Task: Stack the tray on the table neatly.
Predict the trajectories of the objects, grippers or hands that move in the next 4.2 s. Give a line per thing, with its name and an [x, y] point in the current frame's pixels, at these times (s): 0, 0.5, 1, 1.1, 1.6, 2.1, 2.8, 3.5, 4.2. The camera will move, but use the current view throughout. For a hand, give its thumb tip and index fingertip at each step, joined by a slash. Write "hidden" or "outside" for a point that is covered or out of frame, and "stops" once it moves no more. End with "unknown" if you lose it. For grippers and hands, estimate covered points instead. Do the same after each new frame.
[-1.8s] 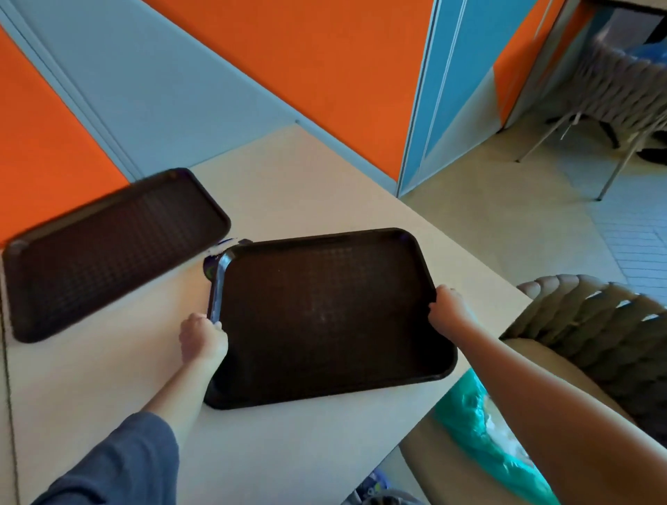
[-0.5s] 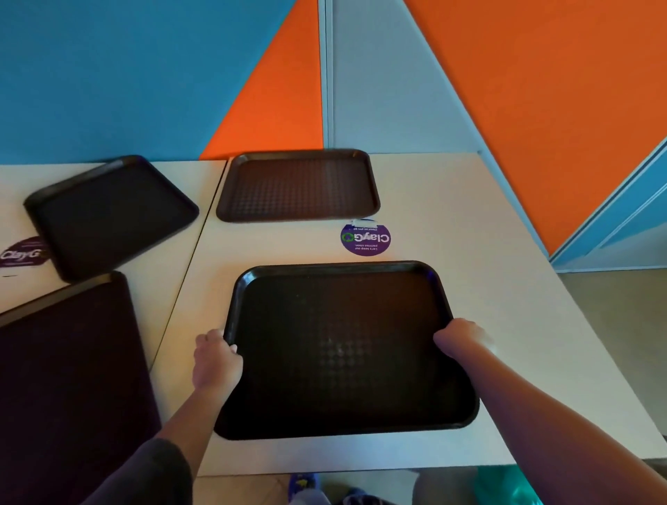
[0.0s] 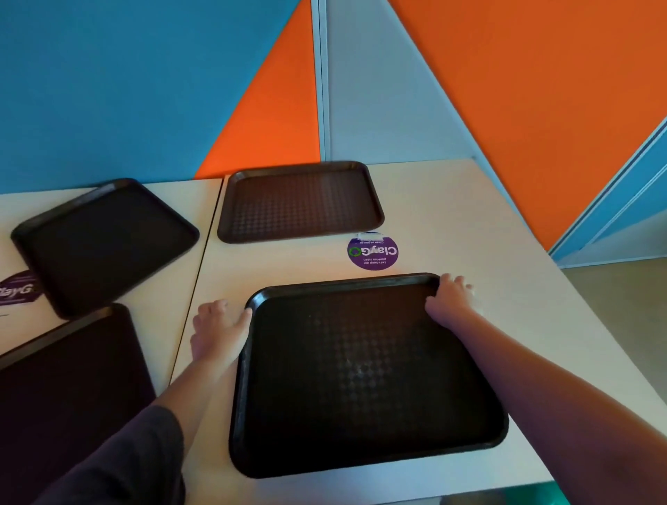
dark brown plastic tray: [300, 201] [300, 201] [300, 201] [296, 202] [302, 218] [319, 235] [349, 309] [357, 364] [364, 360]
left hand: [248, 307]/[226, 300] [242, 224]/[224, 214] [243, 209]/[227, 203] [247, 208]/[231, 203] [239, 229]/[222, 220] [233, 238]/[235, 247] [242, 314]/[246, 326] [240, 371]/[238, 369] [240, 364]/[227, 356]
right hand: [433, 300]/[445, 283] [383, 235]/[394, 224] [360, 212]/[381, 201] [361, 209]/[383, 200] [380, 226]/[384, 224] [415, 231]/[418, 226] [472, 316]/[477, 308] [484, 369]/[486, 358] [465, 350]/[475, 326]

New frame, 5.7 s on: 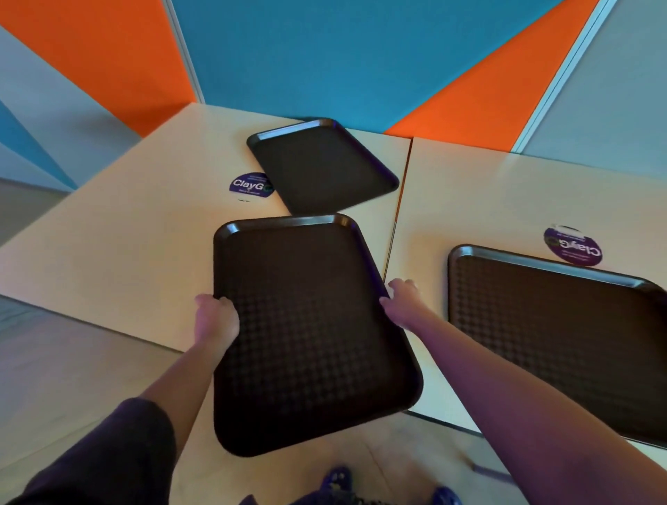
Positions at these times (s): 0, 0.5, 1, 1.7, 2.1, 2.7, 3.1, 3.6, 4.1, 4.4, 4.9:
dark brown plastic tray: [305, 323] [322, 257] [379, 247] [544, 271] [593, 312] [574, 343] [567, 342] [577, 344] stops
left hand: [221, 300]/[211, 302] [246, 275]/[229, 280] [319, 293]/[291, 281] [409, 232]/[380, 244] [461, 268]/[449, 276] [453, 296]/[443, 294] [450, 300]/[438, 294] [430, 260]/[408, 260] [353, 206]/[341, 197] [326, 216]/[324, 215] [365, 214]/[363, 211]
right hand: [381, 296]/[388, 288] [421, 250]/[466, 236] [480, 259]/[477, 265] outside/[665, 274] outside outside outside [659, 295]/outside [510, 220]/[517, 207] [451, 220]/[454, 210] [420, 217]/[426, 212]

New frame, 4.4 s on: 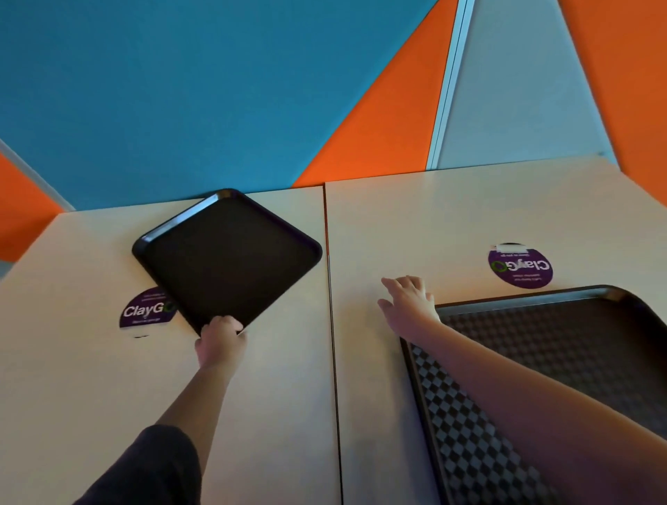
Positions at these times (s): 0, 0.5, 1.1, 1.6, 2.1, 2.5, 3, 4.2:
dark brown plastic tray: [225, 260] [239, 262] [309, 286] [376, 313] [460, 325] [513, 361] [545, 397] [416, 389]
left hand: [242, 331]/[241, 329] [287, 315]/[284, 310] [392, 348]/[375, 331] [300, 273]/[278, 275] [354, 304]/[348, 318] [400, 354]/[392, 359] [427, 406]/[421, 396] [276, 433]/[274, 455]
right hand: [383, 295]/[384, 278] [348, 302]/[355, 288] [395, 291]/[392, 294] [479, 293]/[471, 294] [604, 306]/[589, 308] [661, 336]/[645, 337] outside [535, 345]/[551, 363]

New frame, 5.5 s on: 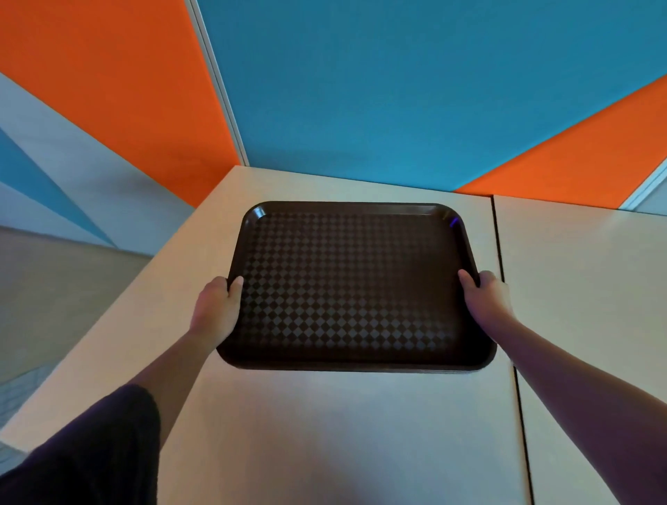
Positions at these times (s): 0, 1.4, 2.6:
dark brown plastic tray: [355, 282] [266, 221] [275, 197]
left hand: [240, 275]/[235, 291] [199, 205]/[199, 213] [228, 202]/[230, 204]
right hand: [463, 271]/[471, 291] [344, 234]/[350, 238] [339, 219]/[361, 217]

